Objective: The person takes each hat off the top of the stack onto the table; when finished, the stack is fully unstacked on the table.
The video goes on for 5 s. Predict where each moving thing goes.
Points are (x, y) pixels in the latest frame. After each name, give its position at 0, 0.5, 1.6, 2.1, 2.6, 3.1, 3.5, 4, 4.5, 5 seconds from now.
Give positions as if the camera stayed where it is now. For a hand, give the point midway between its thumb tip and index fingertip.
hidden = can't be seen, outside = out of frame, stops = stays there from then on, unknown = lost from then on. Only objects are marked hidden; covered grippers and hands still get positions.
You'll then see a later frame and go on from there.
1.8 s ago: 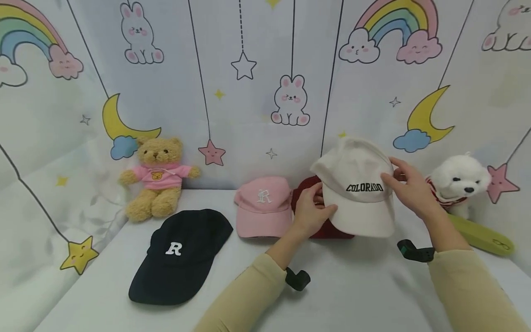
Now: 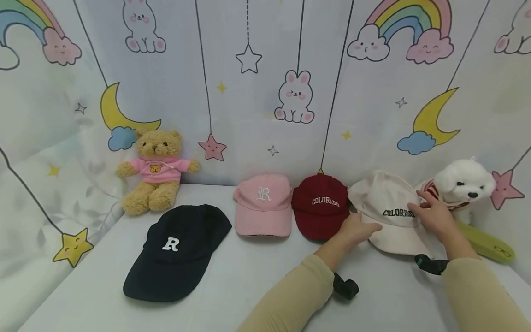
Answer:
left hand: (374, 223) (374, 215) (344, 199) (332, 206) (321, 211) (301, 205) (273, 204) (239, 207) (208, 211) (177, 215)
right hand: (419, 197) (418, 192) (394, 208) (387, 206) (387, 205) (367, 188) (336, 180) (302, 180) (268, 185) (240, 188)

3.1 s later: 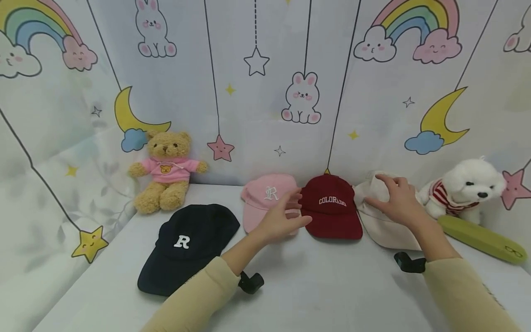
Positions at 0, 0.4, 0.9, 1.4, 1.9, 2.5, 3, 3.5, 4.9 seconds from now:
left hand: (308, 204) (281, 203) (247, 206) (218, 210) (188, 213) (167, 218) (160, 228) (157, 239) (156, 243)
right hand: (374, 188) (342, 179) (309, 180) (275, 184) (249, 188) (217, 197) (207, 214) (205, 225) (203, 214)

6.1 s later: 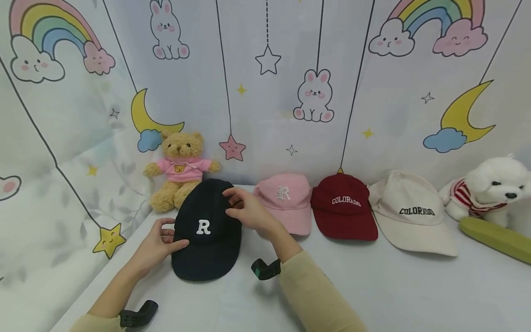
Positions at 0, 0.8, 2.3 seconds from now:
black baseball cap with white R: (207, 231) (217, 213) (227, 206)
left hand: (182, 231) (193, 213) (206, 209)
right hand: (225, 204) (234, 186) (246, 190)

